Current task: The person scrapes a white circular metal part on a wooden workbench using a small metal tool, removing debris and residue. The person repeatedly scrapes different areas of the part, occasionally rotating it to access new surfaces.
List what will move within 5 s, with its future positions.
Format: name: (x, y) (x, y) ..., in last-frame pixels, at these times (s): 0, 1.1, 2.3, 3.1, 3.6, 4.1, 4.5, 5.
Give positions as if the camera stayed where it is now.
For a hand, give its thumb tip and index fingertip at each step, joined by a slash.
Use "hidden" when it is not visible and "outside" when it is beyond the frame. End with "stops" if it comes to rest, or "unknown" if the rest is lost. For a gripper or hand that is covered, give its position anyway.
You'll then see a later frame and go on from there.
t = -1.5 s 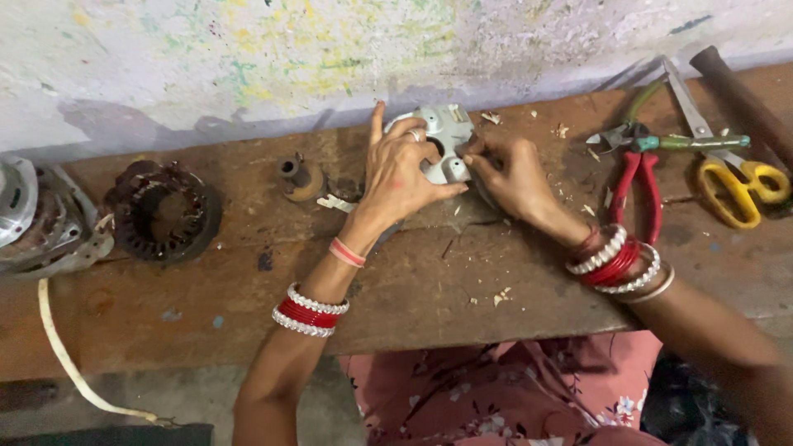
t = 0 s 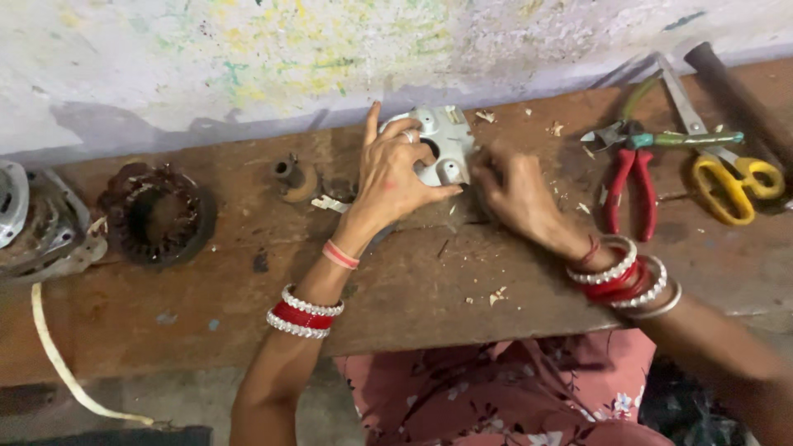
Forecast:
small flat gray scraper: (478, 176) (476, 172) (474, 176) (476, 184) (477, 200) (468, 182) (488, 161) (474, 163)
right hand: (482, 172)/(480, 165) (481, 161)/(481, 152) (472, 163)/(471, 157) (473, 172)/(475, 174) (466, 172)/(467, 173) (470, 172)/(466, 165) (483, 155)/(493, 139) (467, 170)/(483, 154)

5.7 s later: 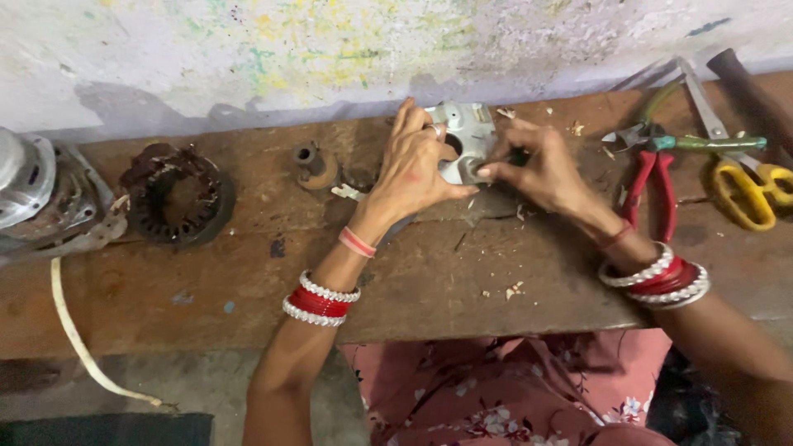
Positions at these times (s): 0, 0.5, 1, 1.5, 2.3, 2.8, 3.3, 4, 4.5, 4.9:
small flat gray scraper: (491, 165) (480, 169) (480, 164) (494, 163) (495, 185) (491, 176) (494, 178) (495, 136) (484, 141) (490, 145)
right hand: (471, 175)/(481, 165) (471, 177)/(482, 166) (471, 175)/(481, 164) (487, 170)/(499, 160) (490, 167)/(485, 155) (501, 172)/(496, 158) (490, 176)/(481, 163) (516, 154)/(493, 135) (502, 155)/(481, 138) (505, 153)/(479, 135)

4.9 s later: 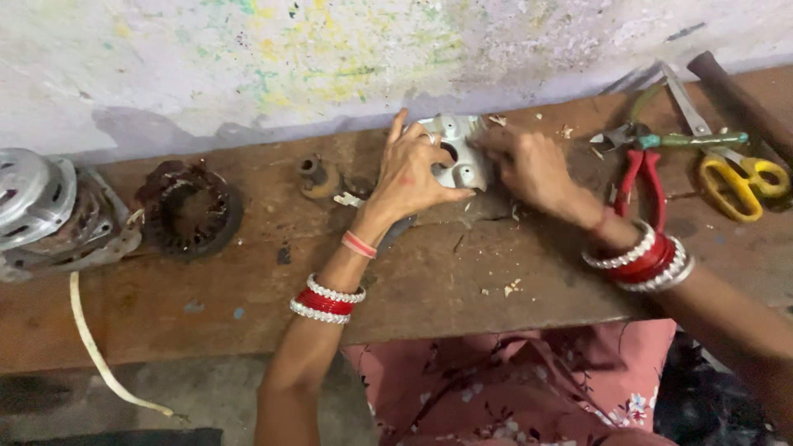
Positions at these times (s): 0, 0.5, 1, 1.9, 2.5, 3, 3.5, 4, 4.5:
small flat gray scraper: (483, 149) (482, 175) (476, 144) (494, 177) (493, 178) (494, 180) (485, 166) (480, 170) (485, 179)
right hand: (497, 156)/(472, 140) (505, 167)/(465, 146) (503, 159)/(470, 142) (514, 189)/(485, 164) (507, 186)/(483, 168) (515, 199)/(489, 171) (504, 180)/(480, 157) (492, 179)/(471, 160) (503, 197)/(475, 168)

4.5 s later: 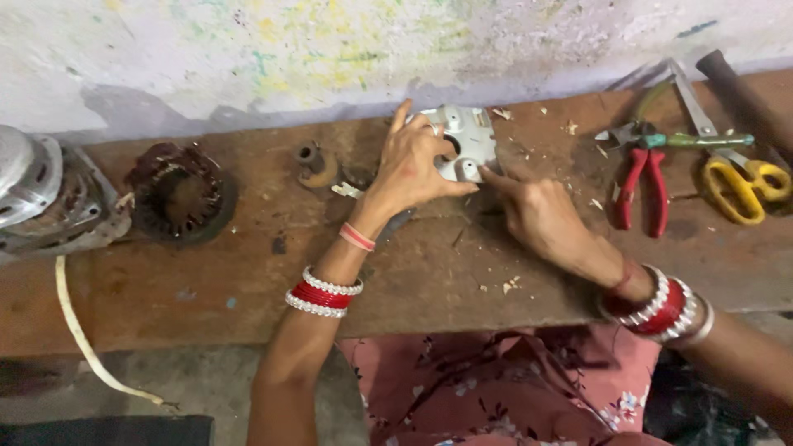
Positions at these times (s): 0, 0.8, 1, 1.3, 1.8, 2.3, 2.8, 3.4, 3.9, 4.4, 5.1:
small flat gray scraper: (492, 175) (484, 158) (482, 140) (480, 144) (482, 140) (480, 143) (478, 145) (479, 141) stops
right hand: (509, 194)/(482, 163) (505, 173)/(475, 148) (498, 163)/(475, 143) (493, 162)/(475, 139) (495, 160)/(479, 136) (490, 166)/(478, 140) (490, 172)/(475, 145) (491, 168)/(478, 142) (489, 168)/(475, 139) (480, 162)/(470, 138) (487, 165)/(472, 137)

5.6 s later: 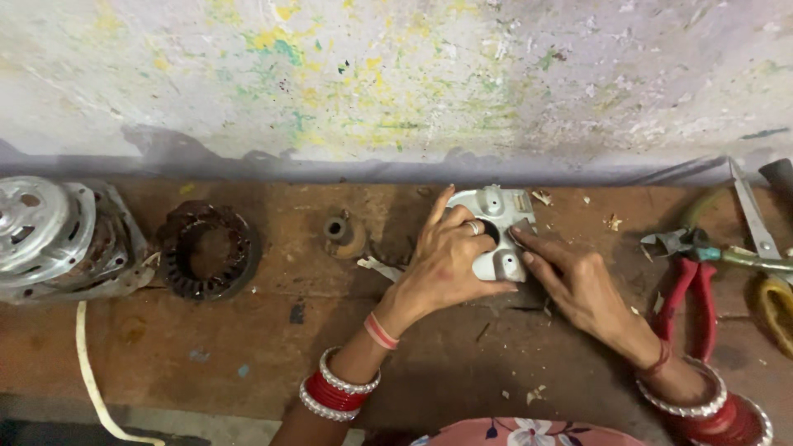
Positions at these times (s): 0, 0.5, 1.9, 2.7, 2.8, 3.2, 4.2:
small flat gray scraper: (522, 232) (521, 237) (528, 263) (520, 247) (520, 249) (524, 244) (515, 225)
right hand: (530, 259)/(517, 231) (540, 254)/(526, 234) (531, 282)/(521, 254) (530, 267)/(514, 237) (533, 269)/(518, 240) (531, 265)/(521, 235) (522, 246)/(509, 219)

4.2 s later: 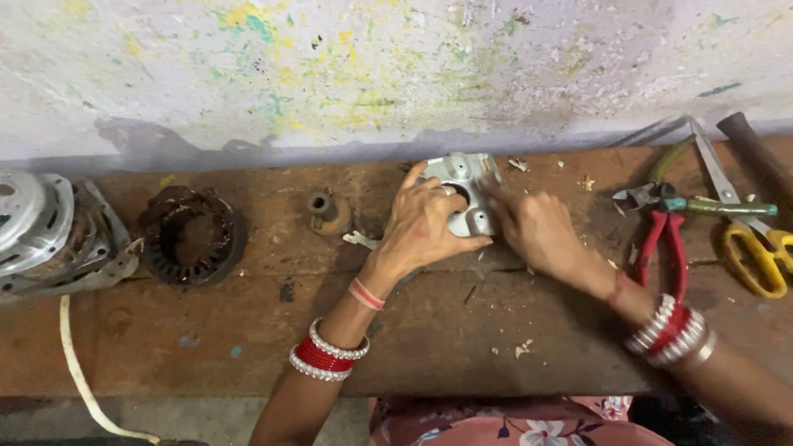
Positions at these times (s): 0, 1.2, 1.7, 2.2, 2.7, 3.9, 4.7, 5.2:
small flat gray scraper: (489, 187) (502, 178) (503, 183) (488, 200) (486, 197) (489, 201) (483, 217) (487, 192)
left hand: (483, 243)/(460, 214) (407, 175)/(418, 146) (480, 225)/(461, 186) (483, 238)/(467, 198) (485, 238)/(465, 206) (484, 236)/(469, 204) (477, 236)/(463, 206) (480, 242)/(466, 208)
right hand: (497, 206)/(484, 182) (517, 195)/(510, 173) (522, 197)/(509, 172) (506, 206)/(496, 187) (505, 212)/(495, 198) (502, 214)/(493, 197) (532, 244)/(486, 209) (530, 225)/(489, 187)

